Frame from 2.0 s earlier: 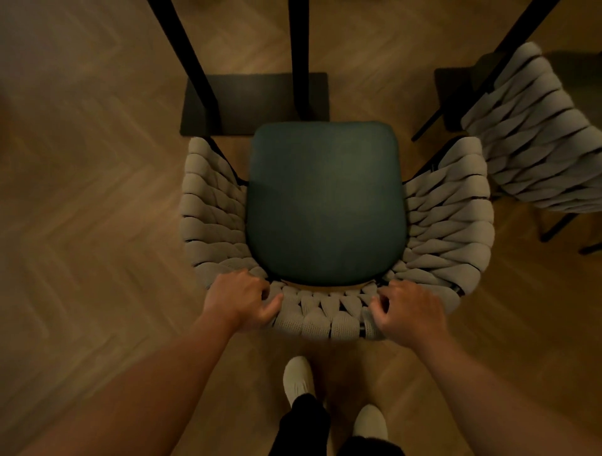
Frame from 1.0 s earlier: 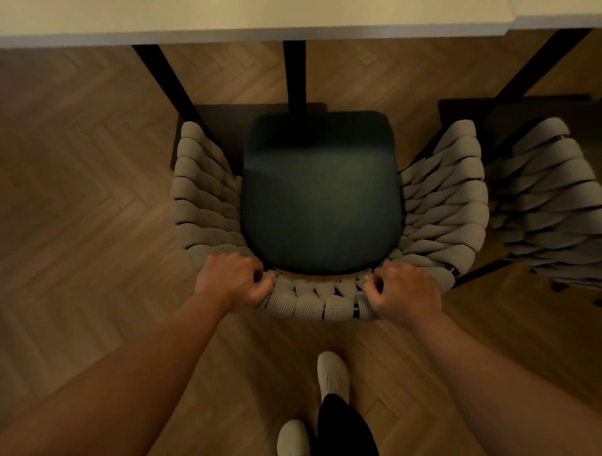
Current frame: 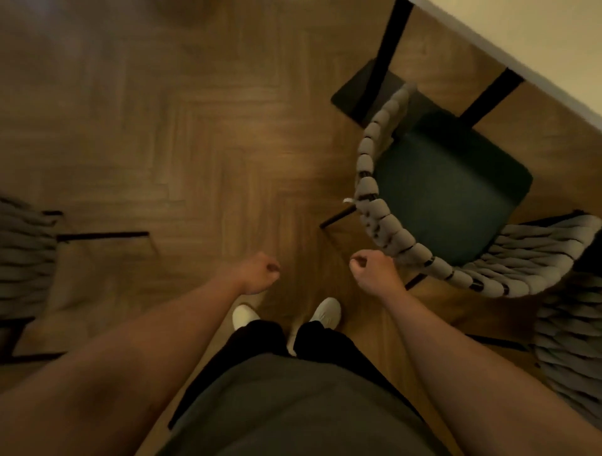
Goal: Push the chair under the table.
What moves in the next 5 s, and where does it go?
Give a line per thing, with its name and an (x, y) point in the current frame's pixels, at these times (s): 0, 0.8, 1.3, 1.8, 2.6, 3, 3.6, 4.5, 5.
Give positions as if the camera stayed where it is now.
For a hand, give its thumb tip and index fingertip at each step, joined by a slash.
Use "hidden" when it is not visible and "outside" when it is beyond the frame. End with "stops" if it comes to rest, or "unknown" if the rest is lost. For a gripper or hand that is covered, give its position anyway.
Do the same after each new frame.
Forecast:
woven chair with grey seat: (24, 263) (24, 263) (24, 263) (24, 263) (24, 263) (20, 272) (29, 272) (62, 287) (78, 286)
left hand: (276, 273)/(279, 271) (93, 347)/(104, 341) (45, 296)/(58, 294) (0, 237)/(10, 237) outside outside outside outside/(6, 203) outside/(14, 182)
right hand: (352, 261)/(348, 258) (161, 267)/(164, 272) (89, 199)/(103, 205) (40, 146)/(48, 150) outside outside outside outside outside

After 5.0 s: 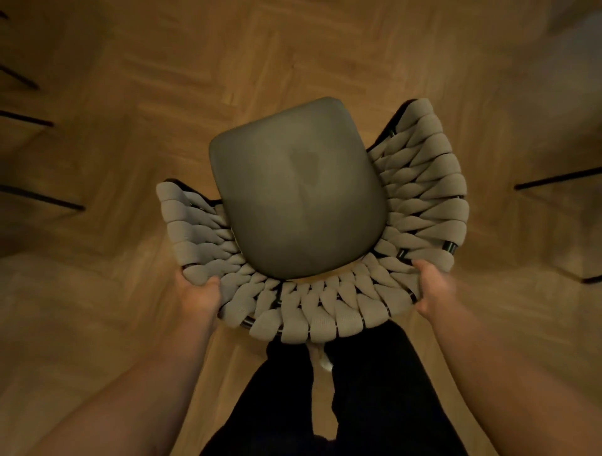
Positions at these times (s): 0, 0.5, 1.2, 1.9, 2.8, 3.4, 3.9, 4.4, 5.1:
woven chair with grey seat: (306, 209) (290, 203) (271, 225) (263, 218) (270, 216) (212, 195) (142, 210) (66, 227) outside
left hand: (216, 272)/(192, 261) (224, 290)/(200, 292) (252, 339)/(236, 348) (312, 328)/(286, 331) (345, 260)/(339, 286) (279, 224)/(293, 245) (209, 225)/(228, 240) (133, 236)/(151, 249) (22, 255)/(53, 269)
right hand: (408, 258)/(418, 265) (398, 221)/(402, 221) (377, 190)/(380, 187) (373, 164)/(385, 171) (348, 189)/(361, 178) (277, 152)/(287, 140) (191, 150)/(202, 137) (108, 162)/(122, 147) outside/(15, 170)

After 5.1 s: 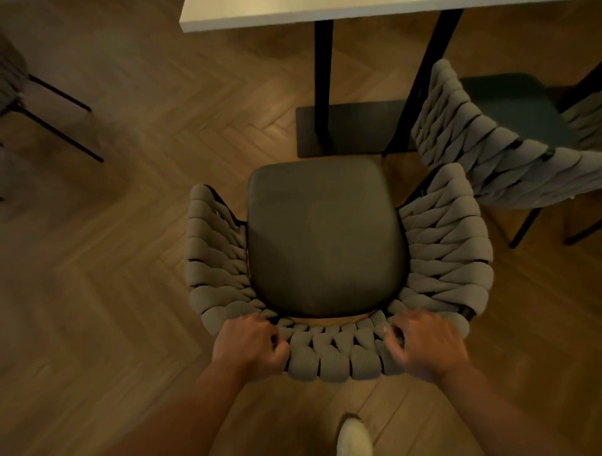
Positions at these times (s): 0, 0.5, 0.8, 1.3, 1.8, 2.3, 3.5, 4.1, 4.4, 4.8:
woven chair with grey seat: (329, 254) (318, 188) (310, 157) (307, 123) (313, 112) (312, 101) (315, 144) (315, 144) hidden hidden
left hand: (284, 334)/(265, 345) (273, 245)/(257, 259) (268, 205)/(253, 220) (268, 164)/(254, 179) (274, 155)/(262, 171) (256, 185)/(261, 189) outside/(17, 213) outside outside outside
right hand: (384, 327)/(401, 341) (360, 243)/(377, 259) (348, 205)/(363, 220) (344, 164)/(357, 181) (349, 152)/(363, 169) (331, 163)/(338, 172) (97, 116)/(109, 126) (78, 32)/(90, 43) (56, 10)/(67, 20) outside

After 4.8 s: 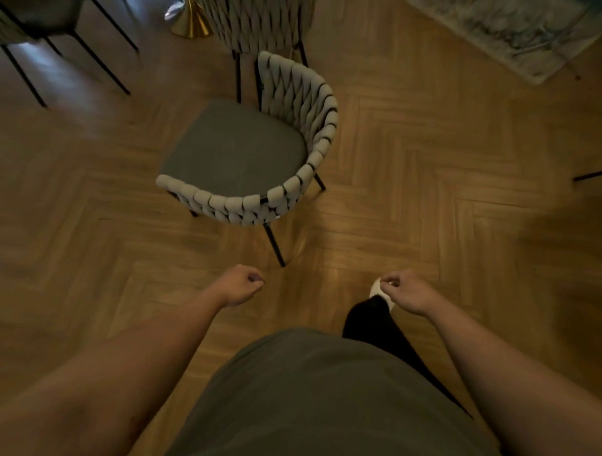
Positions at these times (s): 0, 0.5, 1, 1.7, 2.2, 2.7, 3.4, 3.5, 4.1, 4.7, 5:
woven chair with grey seat: (249, 150) (249, 150) (249, 150) (254, 162) (257, 164) (263, 173) (240, 184) (240, 183) (242, 194) (247, 201) (254, 201)
left hand: (261, 283)/(265, 283) (289, 211)/(295, 212) (253, 196)/(255, 205) (258, 195)/(239, 208) (285, 192)/(269, 210) (311, 192)/(304, 213) (303, 175)/(303, 199) (303, 174)/(307, 197) (314, 155)/(324, 168) (304, 125)/(320, 134) (296, 117)/(316, 124)
right hand: (381, 283)/(380, 285) (399, 161)/(399, 168) (337, 114)/(342, 118) (326, 120)/(328, 125) (325, 104)/(322, 107) (323, 99)/(321, 104) (260, 86)/(266, 94) (258, 88)/(265, 97) (228, 94)/(234, 100) (189, 110)/(196, 116) (180, 122)/(186, 125)

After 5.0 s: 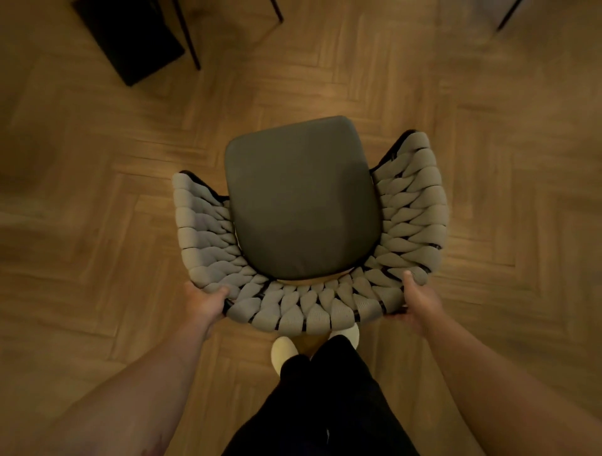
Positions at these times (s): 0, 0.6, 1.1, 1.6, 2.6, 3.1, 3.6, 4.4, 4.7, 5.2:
woven chair with grey seat: (307, 218) (300, 208) (307, 206) (304, 208) (264, 167) (236, 134) (204, 109) (185, 97) (184, 96) (180, 79)
left hand: (230, 287)/(205, 282) (248, 289)/(225, 293) (321, 299)/(314, 303) (332, 280)/(314, 294) (284, 206)/(271, 226) (234, 149)/(223, 168) (188, 106)/(179, 124) (152, 79)/(145, 98) (151, 87)/(152, 97) (154, 134)/(159, 143)
right hand: (403, 270)/(399, 282) (406, 223)/(403, 234) (402, 247)/(410, 257) (373, 250)/(390, 252) (321, 178)/(342, 177) (270, 125)/(289, 127) (222, 81)/(241, 85) (187, 55)/(205, 61) (190, 61)/(201, 66) (205, 75)/(217, 83)

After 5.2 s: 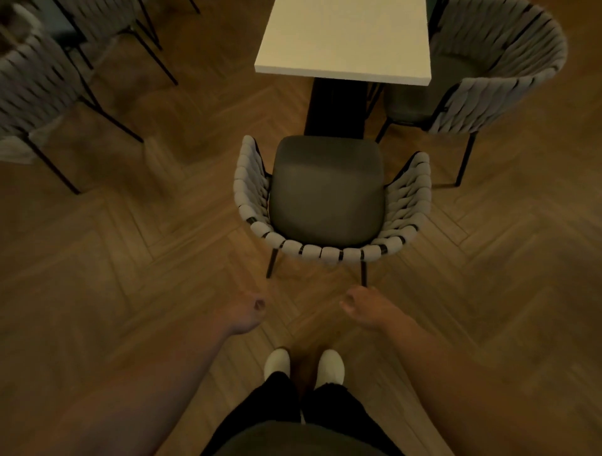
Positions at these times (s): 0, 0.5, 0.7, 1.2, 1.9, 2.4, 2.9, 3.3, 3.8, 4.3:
woven chair with grey seat: (33, 85) (33, 85) (33, 85) (33, 85) (33, 85) (33, 85) (33, 85) (33, 85) outside outside
left hand: (266, 309)/(265, 309) (234, 365)/(236, 362) (206, 361)/(211, 358) (104, 327)/(110, 328) (60, 233)/(66, 235) (17, 170)/(24, 171) outside outside outside outside
right hand: (341, 302)/(346, 312) (321, 342)/(332, 351) (293, 329)/(307, 337) (181, 277)/(192, 281) (128, 175)/(139, 180) (77, 121)/(90, 127) (20, 78)/(34, 86) (14, 44)/(21, 52) (24, 34)/(41, 42) (30, 39)/(51, 48)

